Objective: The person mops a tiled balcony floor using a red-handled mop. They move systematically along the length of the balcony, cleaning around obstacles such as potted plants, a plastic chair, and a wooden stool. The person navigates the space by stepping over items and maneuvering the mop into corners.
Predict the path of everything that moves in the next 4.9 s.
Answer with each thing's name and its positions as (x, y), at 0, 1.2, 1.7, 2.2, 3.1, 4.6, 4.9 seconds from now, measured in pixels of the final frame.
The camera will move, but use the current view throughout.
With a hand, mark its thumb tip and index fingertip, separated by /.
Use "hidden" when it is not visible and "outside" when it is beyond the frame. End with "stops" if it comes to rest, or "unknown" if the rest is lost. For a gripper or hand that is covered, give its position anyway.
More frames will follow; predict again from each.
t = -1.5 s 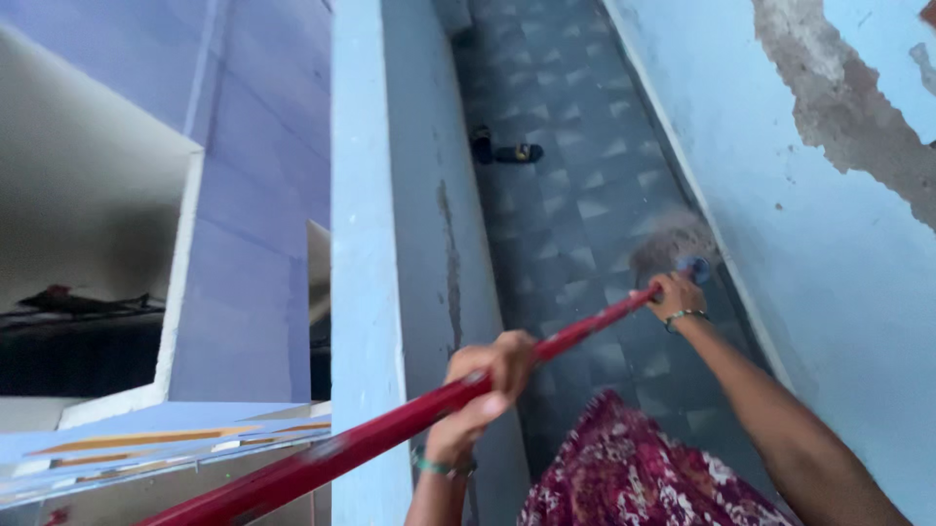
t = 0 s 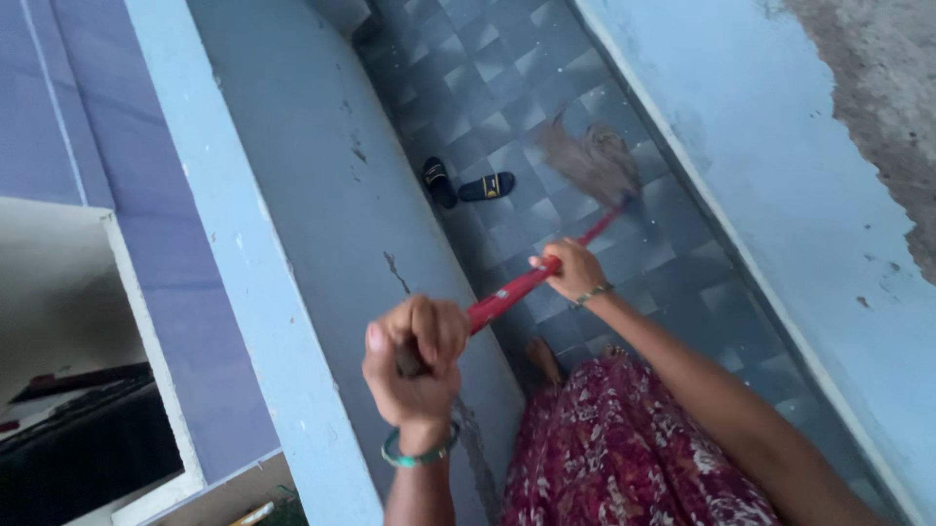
red-handled string mop: (538, 275) (395, 310) (527, 287) (479, 176) (396, 19) outside outside
left hand: (372, 333)/(424, 360) (302, 397)/(316, 421) (377, 226)/(393, 271) (291, 98)/(330, 161) outside outside outside
right hand: (530, 261)/(556, 267) (410, 315)/(432, 305) (551, 287)/(569, 299) (509, 192)/(526, 205) (436, 83)/(458, 84) (335, 5)/(352, 9) outside

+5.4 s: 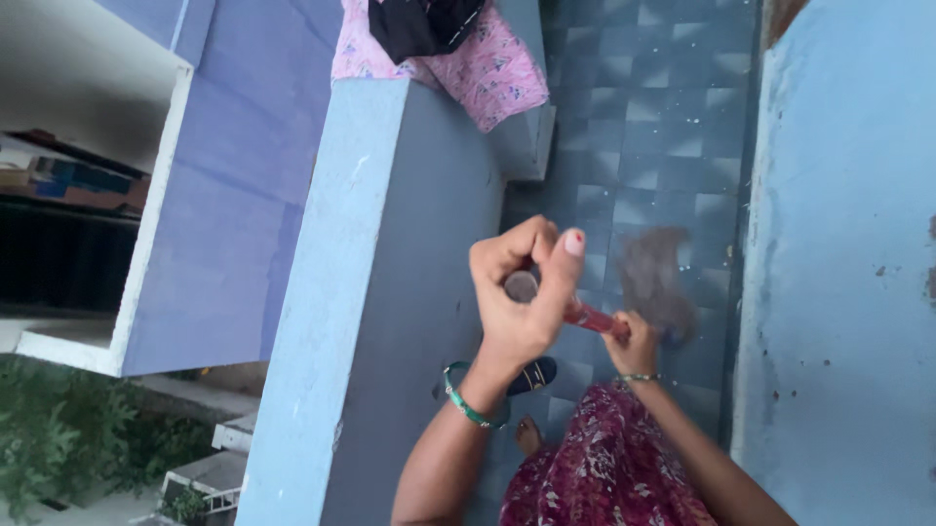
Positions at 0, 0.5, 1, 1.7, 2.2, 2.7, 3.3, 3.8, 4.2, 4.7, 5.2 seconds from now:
red-handled string mop: (608, 326) (652, 262) (674, 280) (602, 249) (577, 260) (566, 130) (587, 107) (646, 55) (698, 32) (735, 24) (710, 29)
left hand: (572, 239)/(539, 289) (640, 293)/(624, 322) (688, 195)/(647, 240) (640, 309)/(634, 350) (598, 289)/(569, 327) (554, 156)/(541, 178) (573, 51)/(536, 83) outside/(609, 22) outside outside/(746, 25) outside
right hand: (600, 323)/(612, 324) (631, 247)/(646, 256) (657, 282)/(667, 289) (573, 242)/(589, 237) (556, 251)/(571, 269) (559, 154)/(572, 145) (580, 134)/(594, 152) (624, 94)/(646, 102) (669, 105)/(676, 113) (695, 72)/(714, 65) (677, 113)/(686, 115)

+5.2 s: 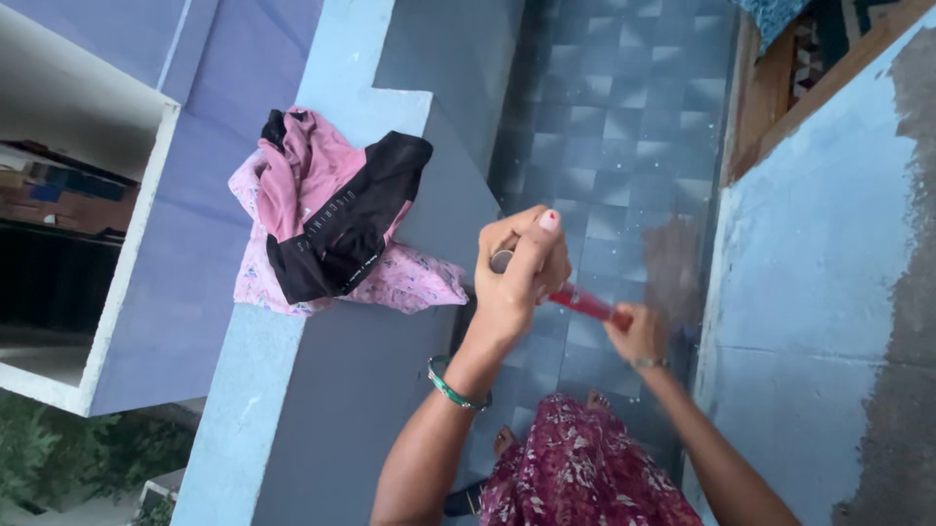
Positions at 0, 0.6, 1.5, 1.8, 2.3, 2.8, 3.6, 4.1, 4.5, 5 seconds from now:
red-handled string mop: (607, 313) (572, 266) (532, 203) (537, 144) (494, 153) (565, 56) (519, 76) (618, 50) (661, 16) (624, 28)
left hand: (547, 217)/(539, 268) (564, 313)/(563, 347) (560, 203)/(512, 233) (559, 173)/(533, 198) (456, 20)/(447, 82) (588, 14)/(582, 46) outside/(448, 2) (567, 58)/(584, 64) outside outside
right hand: (604, 317)/(615, 316) (555, 250)/(574, 257) (524, 213)/(543, 224) (534, 175)/(542, 158) (506, 225)/(522, 215) (558, 101)/(563, 103) (516, 152)/(536, 148) (611, 82)/(616, 81) (647, 69)/(663, 68) (599, 101)/(620, 111)

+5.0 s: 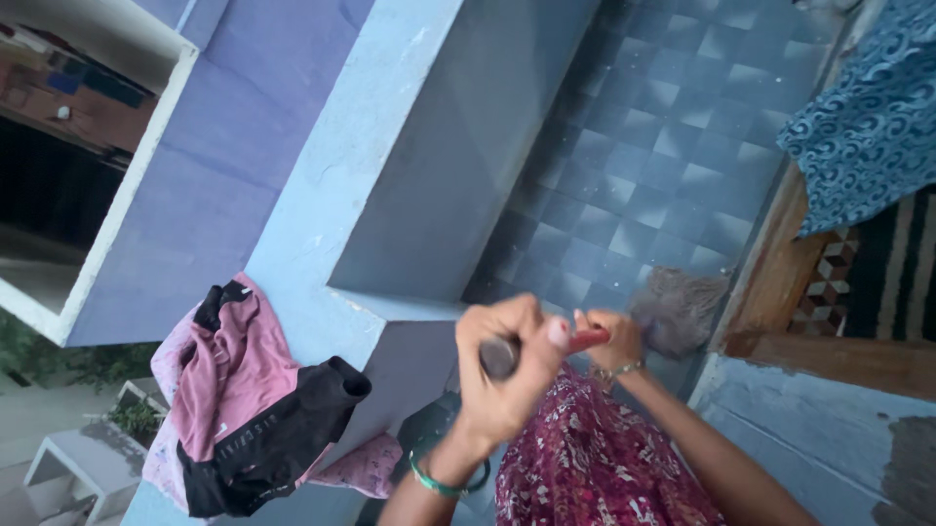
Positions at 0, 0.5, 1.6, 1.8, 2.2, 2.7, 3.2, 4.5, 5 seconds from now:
red-handled string mop: (594, 338) (544, 303) (654, 303) (621, 319) (457, 393) (529, 342) (644, 267) (484, 151) (575, 54)
left hand: (562, 325)/(524, 367) (516, 381)/(518, 422) (616, 369)/(596, 381) (570, 387)/(549, 403) outside (456, 452)/(443, 477) (631, 303)/(601, 322) (327, 46)/(357, 97) outside/(523, 22)
right hand: (575, 316)/(595, 333) (529, 288)/(552, 291) (642, 285)/(661, 279) (606, 299)/(636, 302) (451, 380)/(484, 376) (528, 332)/(547, 332) (624, 255)/(649, 259) (488, 208)/(489, 195) (554, 108)/(554, 109)

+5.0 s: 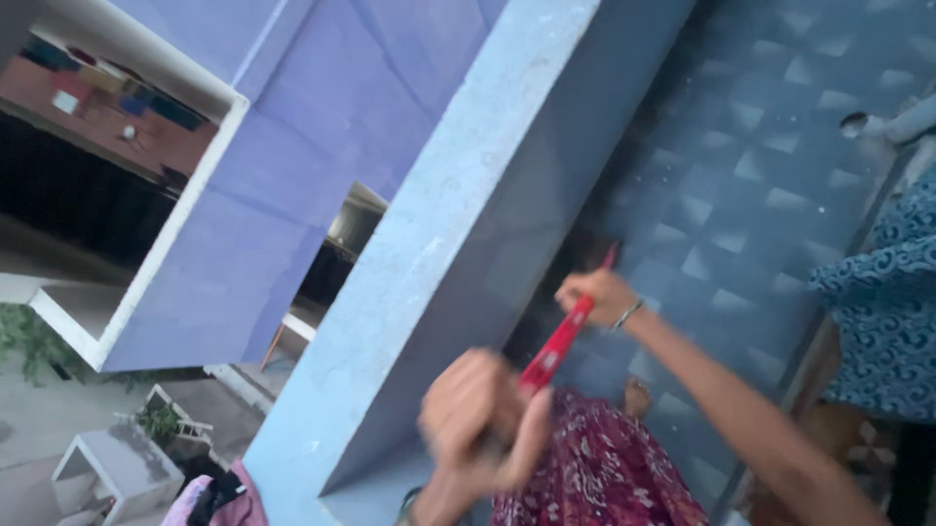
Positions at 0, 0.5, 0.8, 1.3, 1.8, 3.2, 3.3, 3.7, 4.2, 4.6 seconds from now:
red-handled string mop: (579, 313) (734, 259) (755, 262) (752, 255) (772, 231) (675, 281) (662, 305) (647, 288) (613, 266) (575, 309)
left hand: (541, 394)/(505, 428) (713, 272)/(683, 288) (784, 168)/(747, 202) (839, 117)/(799, 180) (783, 247)/(762, 275) (672, 284)/(653, 325) (682, 288)/(647, 327) (633, 334)/(616, 366) (604, 319)/(601, 356) (586, 373)/(554, 387)
right hand: (564, 299)/(564, 298) (707, 252)/(730, 256) (730, 274)/(745, 269) (717, 265)/(722, 279) (733, 239)/(755, 223) (641, 283)/(663, 294) (624, 302)/(648, 322) (617, 276)/(634, 297) (588, 265)/(608, 265) (548, 305)/(574, 319)

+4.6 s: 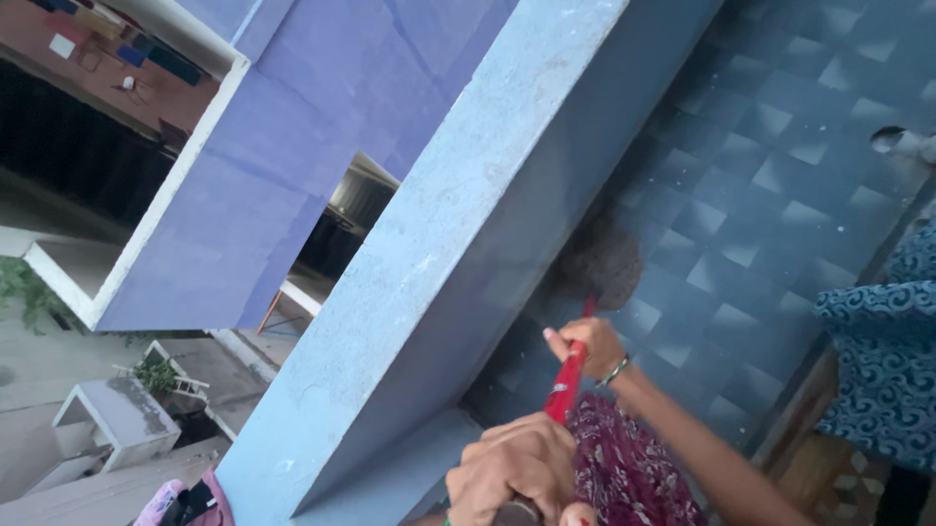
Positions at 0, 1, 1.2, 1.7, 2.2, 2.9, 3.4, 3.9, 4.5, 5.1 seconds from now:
red-handled string mop: (575, 359) (656, 297) (697, 310) (808, 247) (800, 239) (751, 138) (793, 139) (771, 285) (794, 176) (716, 118)
left hand: (584, 505)/(545, 499) (645, 154)/(607, 197) (808, 151)/(730, 196) (875, 272)/(824, 296) outside/(903, 78) outside (824, 44)/(780, 98) outside/(915, 102) (880, 87)/(801, 54) outside/(726, 28)
right hand: (546, 333)/(572, 349) (647, 291)/(662, 295) (675, 295)/(680, 314) (760, 222)/(773, 224) (745, 251)/(752, 263) (715, 172)/(716, 183) (741, 159)/(758, 169) (703, 300)/(696, 313) (742, 183)/(736, 208) (656, 144)/(668, 166)

